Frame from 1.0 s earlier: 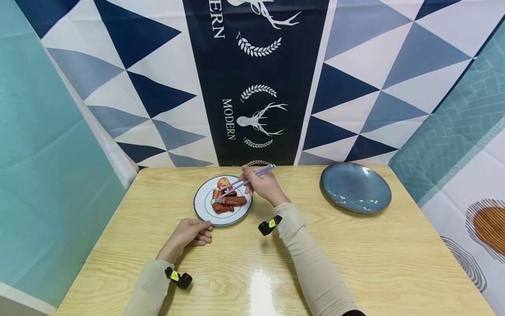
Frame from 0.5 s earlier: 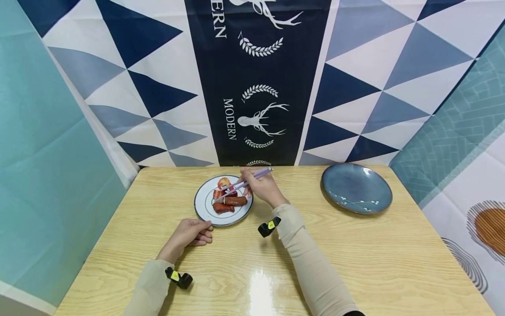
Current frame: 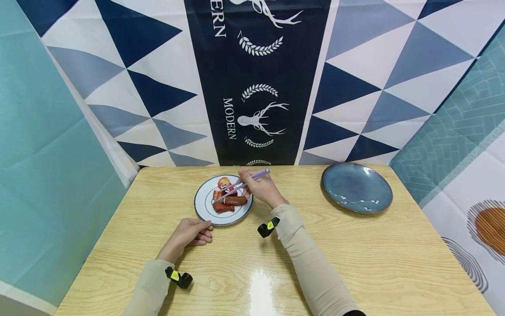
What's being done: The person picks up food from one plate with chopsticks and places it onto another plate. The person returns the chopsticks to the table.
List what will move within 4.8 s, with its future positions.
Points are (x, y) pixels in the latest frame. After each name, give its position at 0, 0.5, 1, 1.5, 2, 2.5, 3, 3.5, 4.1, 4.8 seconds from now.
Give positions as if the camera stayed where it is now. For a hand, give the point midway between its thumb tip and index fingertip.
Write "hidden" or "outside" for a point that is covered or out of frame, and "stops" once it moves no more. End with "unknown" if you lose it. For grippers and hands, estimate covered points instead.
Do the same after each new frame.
pair of purple chopsticks: (241, 185) (241, 185) (242, 186) (243, 187) (251, 187) (263, 184) (281, 183) (294, 185) (307, 190) (316, 194)
right hand: (247, 178) (246, 179) (245, 180) (245, 181) (253, 181) (267, 178) (285, 178) (297, 181) (307, 189) (315, 197)

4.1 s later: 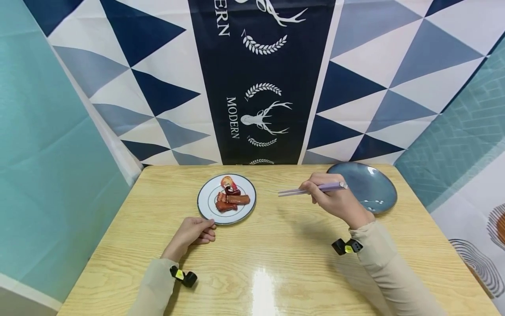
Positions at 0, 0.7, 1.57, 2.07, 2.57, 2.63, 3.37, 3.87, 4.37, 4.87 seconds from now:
pair of purple chopsticks: (310, 190) (320, 194) (320, 198) (316, 205) (313, 210) (314, 209) (303, 218) (294, 227) (287, 233) (286, 233)
right hand: (311, 189) (319, 197) (319, 200) (312, 206) (310, 213) (310, 213) (303, 224) (297, 234) (293, 239) (294, 240)

